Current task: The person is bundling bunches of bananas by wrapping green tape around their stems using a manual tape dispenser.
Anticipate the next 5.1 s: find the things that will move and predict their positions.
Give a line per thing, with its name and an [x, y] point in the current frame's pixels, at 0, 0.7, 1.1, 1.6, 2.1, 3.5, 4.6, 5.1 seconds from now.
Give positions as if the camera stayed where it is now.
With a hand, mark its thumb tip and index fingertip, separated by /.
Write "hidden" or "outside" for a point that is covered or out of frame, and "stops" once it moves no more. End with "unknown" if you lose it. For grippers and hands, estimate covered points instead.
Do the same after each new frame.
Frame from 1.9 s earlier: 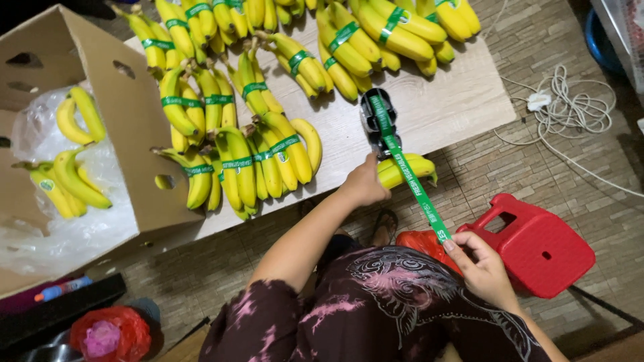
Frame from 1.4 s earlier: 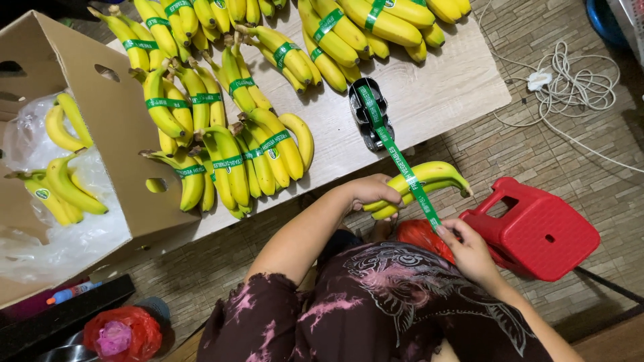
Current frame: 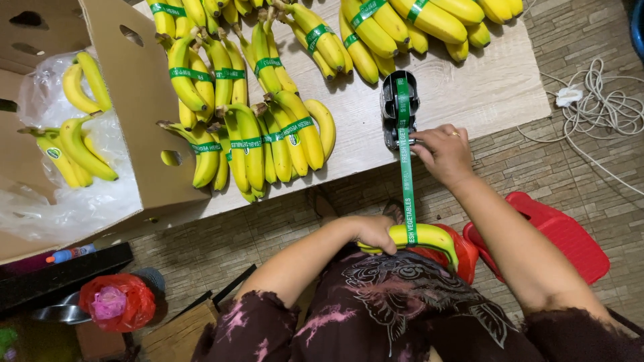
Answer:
small banana bunch: [415, 238] [414, 217] [405, 220] [374, 198] [263, 91] [246, 86] stops
long-stemmed banana bunch: [96, 80] [96, 80] [96, 80] [96, 80] [96, 80] [233, 90] [247, 147] [337, 131]
left hand: [393, 253]/[395, 244] [387, 232]/[394, 209] [370, 227]/[385, 198] [311, 206]/[309, 178] [152, 153]/[158, 123] [135, 135]/[127, 130] [30, 84]/[45, 75] [234, 153]/[241, 92]
right hand: [411, 147]/[411, 135] [402, 157]/[405, 158] [392, 189]/[391, 185] [361, 201]/[358, 192] [211, 107]/[240, 84] [102, 108]/[120, 96] [136, 116]/[154, 101] [268, 158]/[290, 109]

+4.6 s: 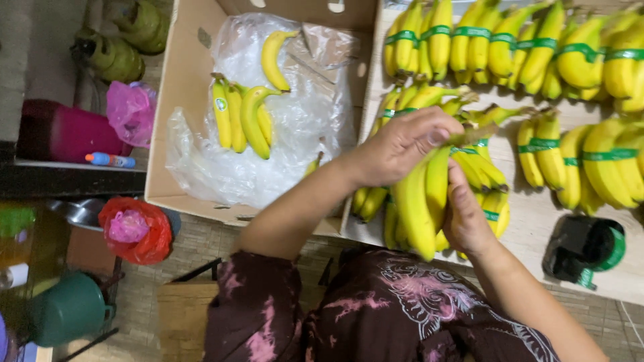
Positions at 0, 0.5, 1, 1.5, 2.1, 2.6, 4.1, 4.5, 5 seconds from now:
long-stemmed banana bunch: [423, 196] [521, 230] [571, 298] [545, 296] [527, 295] [544, 284] [569, 326] [546, 319] [537, 358]
left hand: [445, 135]/[466, 135] [588, 293]/[557, 205] outside/[625, 332] [560, 341]/[551, 294] [560, 340]/[547, 304] [575, 328]/[589, 279] outside/[580, 336] [553, 350]/[542, 333] outside/[528, 358]
right hand: [463, 184]/[432, 149] [525, 264]/[559, 226] outside/[613, 308] [637, 338]/[637, 329] [582, 333]/[586, 303] [601, 280]/[589, 277] [563, 324]/[557, 316] [592, 293]/[593, 276] [590, 289]/[594, 279]

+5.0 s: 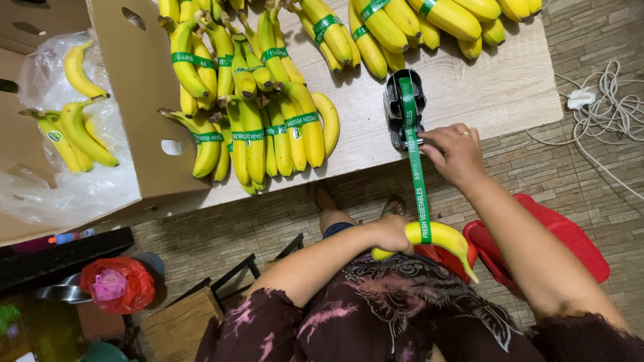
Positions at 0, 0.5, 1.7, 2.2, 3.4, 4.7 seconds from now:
long-stemmed banana bunch: [425, 235] [421, 220] [305, 171] [312, 160] [341, 127] [341, 127]
greenish banana bunch: [87, 134] [87, 134] [87, 134] [87, 134] [87, 134] [55, 130]
single yellow banana: [329, 121] [329, 121] [329, 121] [358, 124] [356, 108] [233, 142]
left hand: [413, 257]/[407, 238] [400, 237]/[402, 213] [312, 209]/[291, 170] [320, 171]/[321, 159] [98, 107]/[95, 95] [59, 118]/[38, 114]
right hand: [421, 146]/[420, 135] [406, 149]/[412, 147] [342, 140]/[349, 137] [351, 137]/[363, 121] [348, 121]/[342, 100] [237, 150]/[226, 133]

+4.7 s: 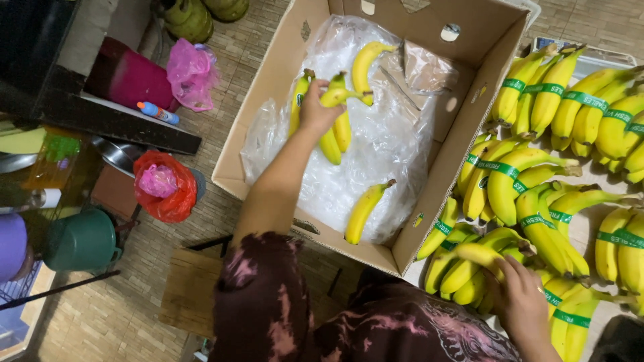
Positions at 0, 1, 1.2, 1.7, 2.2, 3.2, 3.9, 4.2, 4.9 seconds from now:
greenish banana bunch: [334, 116] [455, 201] [466, 203] [478, 212] [464, 211] outside outside outside outside
single yellow banana: [363, 210] [363, 210] [363, 210] [376, 197] [382, 200] [392, 212] stops
left hand: [345, 107]/[330, 88] [473, 191]/[492, 139] [430, 161]/[451, 147] [382, 214]/[375, 196] [402, 210]/[380, 190] outside outside outside outside
right hand: [490, 278]/[500, 261] [442, 229]/[472, 172] [447, 234]/[482, 185] [458, 239]/[497, 187] [444, 234]/[484, 189] outside outside outside outside

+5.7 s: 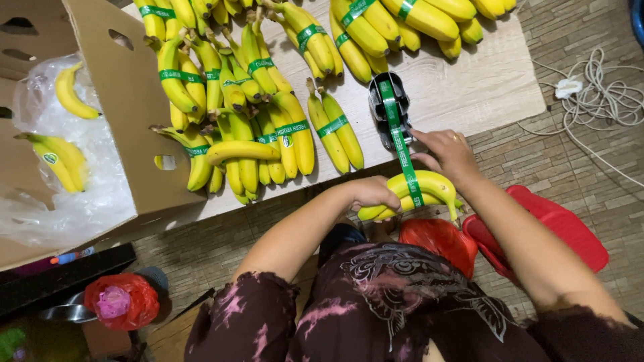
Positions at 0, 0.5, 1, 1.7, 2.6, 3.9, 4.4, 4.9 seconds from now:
greenish banana bunch: [413, 192] [425, 235] [423, 222] [420, 234] [291, 120] [227, 68] stops
banana bunch with oval sticker: [59, 161] [59, 161] [59, 161] [59, 161] [59, 161] [59, 161] [46, 159] [46, 130]
left hand: [405, 214]/[403, 204] [411, 253]/[405, 233] [403, 238]/[402, 214] [400, 222]/[409, 212] [247, 218]/[218, 147] [64, 100]/[57, 100] [75, 166]/[43, 174] [84, 168]/[25, 137]
right hand: [414, 156]/[411, 132] [409, 144]/[407, 132] [398, 148]/[405, 144] [412, 213]/[405, 211] [243, 153]/[243, 116] [182, 94]/[186, 46] [180, 91]/[183, 49] [136, 157]/[110, 75]

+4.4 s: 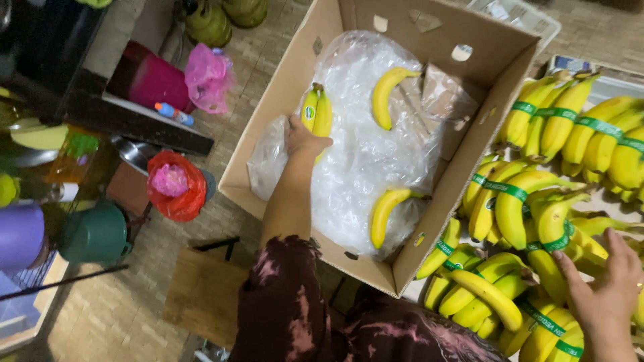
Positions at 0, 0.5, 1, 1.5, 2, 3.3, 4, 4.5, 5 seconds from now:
banana bunch with oval sticker: [317, 116] [462, 213] outside outside outside outside outside outside outside
left hand: [330, 142]/[297, 120] [439, 255]/[430, 191] outside outside outside outside outside outside outside
right hand: [558, 255]/[605, 231] [510, 312]/[608, 268] outside outside outside outside outside outside outside

